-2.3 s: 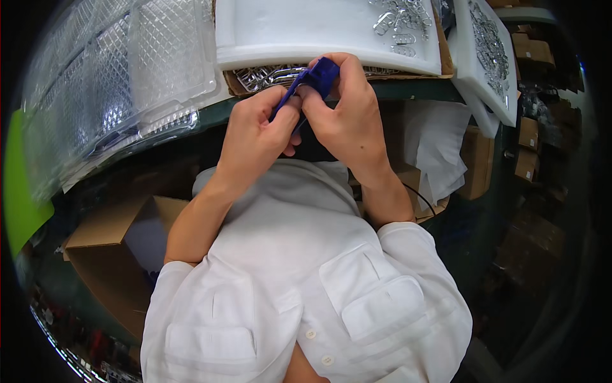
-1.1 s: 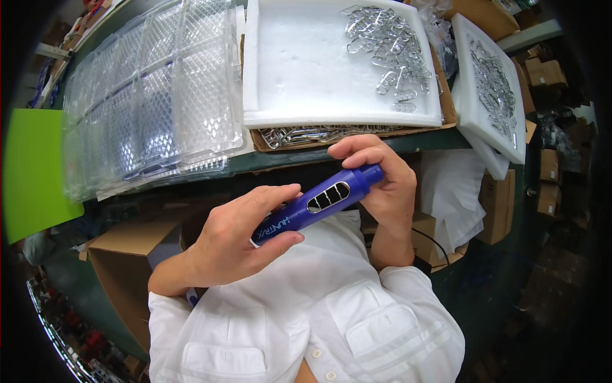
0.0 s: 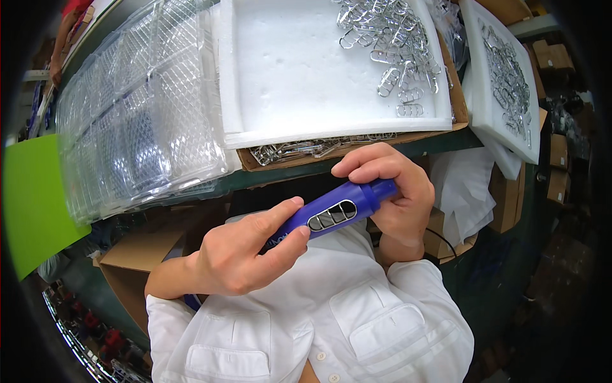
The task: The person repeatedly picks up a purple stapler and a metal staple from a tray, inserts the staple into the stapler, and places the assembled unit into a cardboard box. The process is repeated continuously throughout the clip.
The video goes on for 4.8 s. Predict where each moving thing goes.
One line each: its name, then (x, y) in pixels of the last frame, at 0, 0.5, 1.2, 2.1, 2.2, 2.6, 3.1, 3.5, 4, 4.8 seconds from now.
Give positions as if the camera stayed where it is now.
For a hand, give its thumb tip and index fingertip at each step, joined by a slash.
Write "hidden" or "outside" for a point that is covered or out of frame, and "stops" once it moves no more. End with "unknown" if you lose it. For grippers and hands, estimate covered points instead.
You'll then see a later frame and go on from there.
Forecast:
purple plastic casing: (323, 214) (326, 218) (323, 213) (256, 124) outside outside outside outside hidden hidden
chrome oval trim frame: (332, 215) (334, 220) (330, 215) (251, 104) outside hidden hidden hidden hidden hidden
left hand: (290, 242)/(298, 230) (299, 252)/(307, 234) (297, 241)/(310, 224) (228, 164)/(208, 106) (185, 33)/outside outside (127, 290)/(129, 282) (218, 300)/(220, 300) (213, 301)/(211, 302) (120, 270)/(123, 240)
right hand: (349, 192)/(355, 176) (348, 196)/(354, 179) (348, 197)/(349, 179) (362, 170)/(366, 140) (371, 168)/(376, 143) (401, 176)/(404, 168) (422, 68)/(429, 54) (413, 53)/(412, 41) (394, 69)/(394, 51) (382, 91)/(384, 70)

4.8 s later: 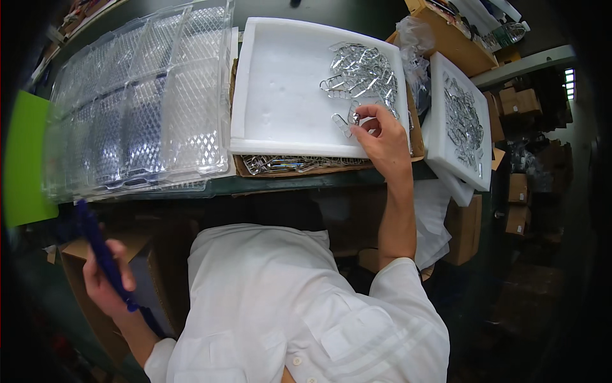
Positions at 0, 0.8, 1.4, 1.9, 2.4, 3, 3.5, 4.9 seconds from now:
purple plastic casing: (103, 255) (265, 211) (269, 204) (273, 198) (276, 196) (285, 218) (286, 223) hidden
chrome oval trim frame: (355, 117) (270, 208) (269, 205) (277, 200) (280, 204) (284, 210) (294, 219) hidden
left hand: (92, 251)/(100, 221) (252, 234)/(271, 190) (255, 226)/(276, 194) (272, 209)/(279, 203) (270, 204)/(277, 205) (265, 241)/(275, 205) (272, 250)/(267, 212) (89, 282)/(84, 279)
right hand: (358, 128)/(362, 112) (290, 202)/(293, 195) (287, 195)/(293, 195) (286, 193)/(300, 169) (280, 194)/(296, 172) (304, 206)/(312, 183) (312, 206)/(315, 186) (371, 128)/(372, 121)

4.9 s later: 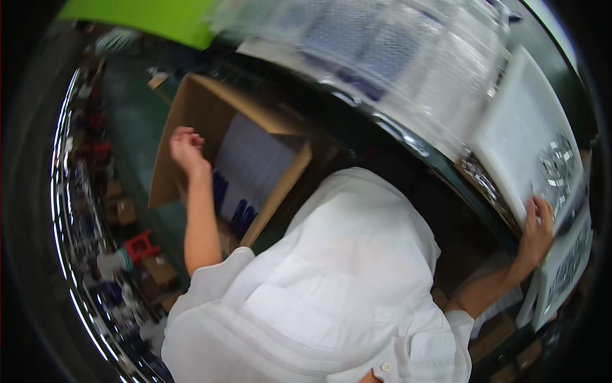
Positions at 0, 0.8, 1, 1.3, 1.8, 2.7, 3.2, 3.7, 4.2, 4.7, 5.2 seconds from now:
purple plastic casing: hidden hidden hidden (232, 221) (293, 122) (457, 200) (460, 204) (463, 198) (464, 195) (464, 191) (455, 199)
chrome oval trim frame: hidden (548, 197) (547, 197) (539, 204) (515, 224) (463, 202) (458, 208) (461, 200) (460, 196) (460, 189) (461, 195)
left hand: (188, 135)/(186, 129) (232, 214)/(240, 219) (234, 215)/(242, 220) (229, 213)/(238, 217) (271, 137)/(300, 127) (433, 212)/(445, 202) (445, 216)/(454, 200) (445, 201)/(446, 198) (449, 193)/(449, 193) (452, 193)/(454, 183) (457, 200)/(453, 199)
right hand: (534, 204)/(537, 198) (551, 207)/(555, 203) (549, 206)/(553, 201) (548, 208)/(551, 201) (525, 228)/(535, 217) (477, 199)/(490, 200) (477, 199)/(500, 187) (474, 200)/(500, 185) (470, 195)/(488, 185) (470, 188)/(487, 175) (480, 206)/(505, 193)

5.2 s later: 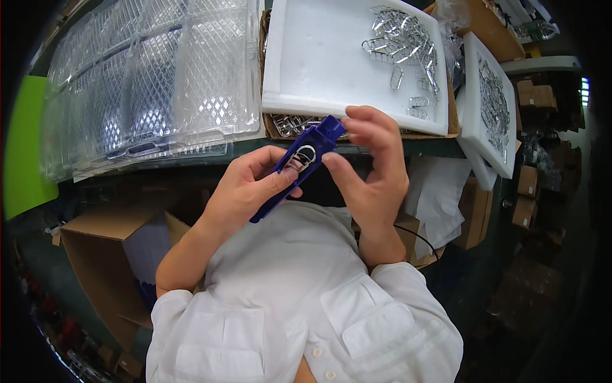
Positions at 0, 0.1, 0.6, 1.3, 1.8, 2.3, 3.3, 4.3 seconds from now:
purple plastic casing: (296, 169) (299, 167) (300, 168) (299, 161) (303, 161) (301, 155) (318, 208) outside
chrome oval trim frame: (299, 161) (303, 162) (309, 162) (298, 163) (302, 165) (302, 161) (334, 207) hidden
left hand: (296, 170)/(297, 168) (296, 172)/(298, 169) (291, 185)/(304, 151) (287, 186)/(304, 157) (296, 173)/(300, 166) (293, 165)/(288, 171) (293, 231)/(300, 194) outside
right hand: (322, 157)/(341, 123) (322, 163)/(334, 140) (329, 155)/(338, 151) (316, 155)/(322, 150) (318, 151)/(337, 123) (309, 146)/(325, 128) (345, 193)/(382, 191) (415, 153)/(433, 138)

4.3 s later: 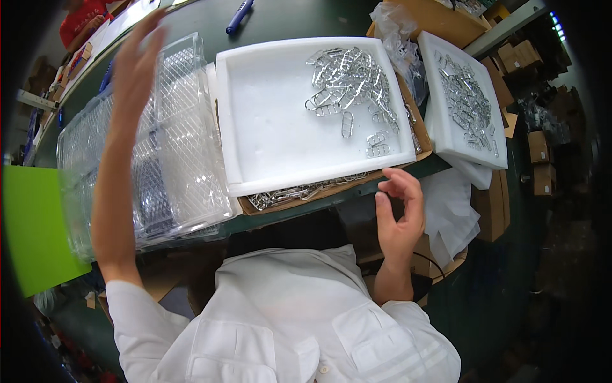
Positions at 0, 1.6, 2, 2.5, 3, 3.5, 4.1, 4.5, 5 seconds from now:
purple plastic casing: hidden (233, 349) (183, 344) (247, 237) (261, 203) (276, 208) (313, 228) (307, 220) (313, 213)
chrome oval trim frame: hidden hidden (370, 123) (290, 253) (295, 239) (344, 226) (303, 229) (297, 230) (304, 226)
left hand: (155, 34)/(155, 17) (220, 349)/(231, 354) (181, 350)/(184, 345) (225, 272)/(222, 244) (218, 236)/(228, 198) (243, 206)/(273, 181) (292, 256)/(311, 216) (294, 246)/(303, 219) (298, 235)/(297, 232)
right hand: (378, 193)/(390, 176) (378, 112)/(383, 99) (381, 122)/(377, 112) (294, 240)/(291, 228) (303, 227)/(299, 222) (352, 220)/(359, 210) (320, 213)/(321, 209) (311, 214)/(313, 204) (309, 214)/(319, 186)

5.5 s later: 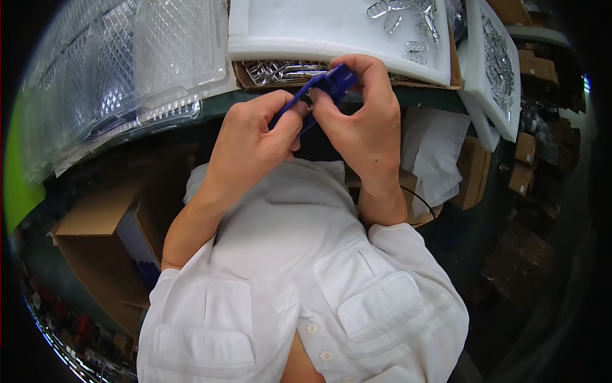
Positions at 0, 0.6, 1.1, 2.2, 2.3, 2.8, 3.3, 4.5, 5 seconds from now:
purple plastic casing: (310, 98) (310, 131) (334, 136) (332, 128) (324, 107) hidden outside stops
chrome oval trim frame: (309, 101) (338, 124) (378, 152) (392, 121) (395, 91) hidden hidden hidden hidden
left hand: (301, 108)/(305, 118) (293, 125)/(322, 129) (311, 192)/(342, 131) (342, 171)/(384, 134) (332, 142)/(378, 93) unknown
right hand: (320, 91)/(341, 64) (354, 105)/(360, 71) (400, 174)/(418, 75) (403, 135)/(393, 71) (399, 127)/(397, 65) (398, 102)/(411, 68) (399, 33)/(406, 20) (440, 29)/(444, 28) (435, 50)/(437, 44)

